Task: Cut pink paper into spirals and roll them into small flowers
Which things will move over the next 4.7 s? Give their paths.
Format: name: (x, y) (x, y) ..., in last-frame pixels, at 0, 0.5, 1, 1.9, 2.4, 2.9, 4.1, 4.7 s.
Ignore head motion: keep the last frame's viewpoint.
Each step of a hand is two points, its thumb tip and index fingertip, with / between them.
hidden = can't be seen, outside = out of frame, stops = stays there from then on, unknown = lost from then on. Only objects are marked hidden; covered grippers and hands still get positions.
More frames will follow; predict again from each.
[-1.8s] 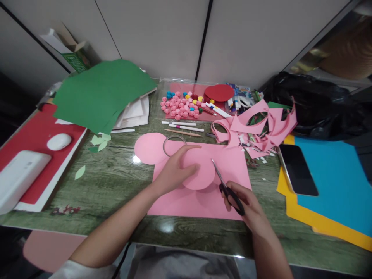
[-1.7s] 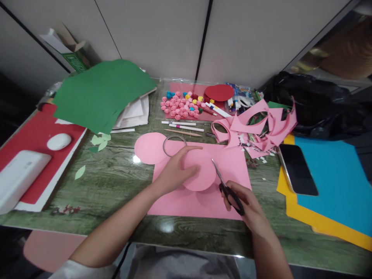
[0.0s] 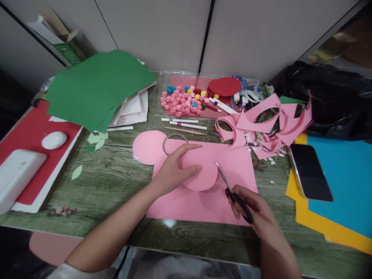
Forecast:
left hand: (200, 167)/(201, 148) (200, 172)/(206, 153) (199, 170)/(203, 150) (200, 172)/(205, 152) (199, 169)/(202, 150) (200, 174)/(207, 155) (199, 177)/(207, 157) (198, 168)/(201, 149)

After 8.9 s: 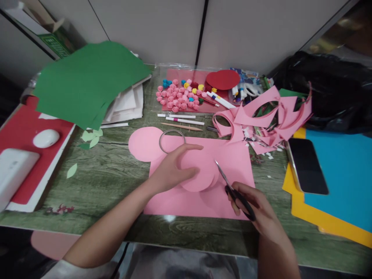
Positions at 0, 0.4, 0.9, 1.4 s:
black-handled scissors: (234, 192) (233, 192) (232, 191) (266, 176)
right hand: (233, 198)/(230, 201) (232, 197)/(230, 202) (234, 195)/(234, 204) (264, 185)/(259, 189)

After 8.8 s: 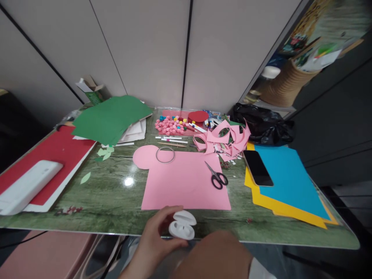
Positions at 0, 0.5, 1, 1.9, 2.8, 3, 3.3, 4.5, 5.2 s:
white earbud case: (183, 226) (183, 225) (175, 215) (178, 228) (102, 181) (88, 172) (70, 161) (95, 155) (95, 155)
left hand: (188, 244)/(183, 211) (184, 240)/(182, 208) (175, 228)/(170, 198) (172, 236)/(178, 209) unknown

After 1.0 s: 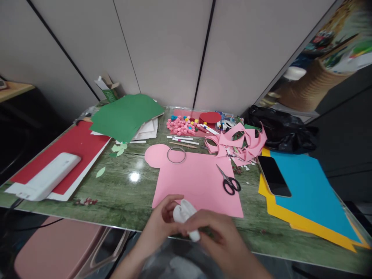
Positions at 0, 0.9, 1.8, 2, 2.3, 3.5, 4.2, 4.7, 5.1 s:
pink paper circle: (198, 179) (198, 179) (198, 179) (198, 179) (198, 179) (194, 172) (195, 177) (196, 174) (197, 181)
white earbud case: (186, 217) (191, 231) (117, 176) (104, 167) (88, 155) (110, 150) stops
left hand: (188, 231)/(183, 200) (187, 239)/(192, 212) unknown

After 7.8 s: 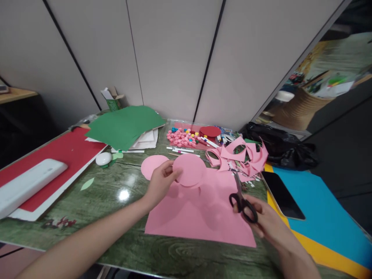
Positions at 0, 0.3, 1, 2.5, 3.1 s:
pink paper circle: (189, 170) (192, 174) (195, 180) (197, 185) (196, 185)
black-handled scissors: (242, 201) (226, 207) (221, 209) stops
left hand: (182, 170)/(182, 165) (185, 174)/(184, 169) (188, 178)/(189, 174) (190, 183)/(191, 179) (190, 182)/(190, 178)
right hand: (240, 207)/(235, 209) (224, 212)/(218, 214) (218, 214)/(215, 221) (219, 212)/(218, 221) (218, 213)/(220, 222)

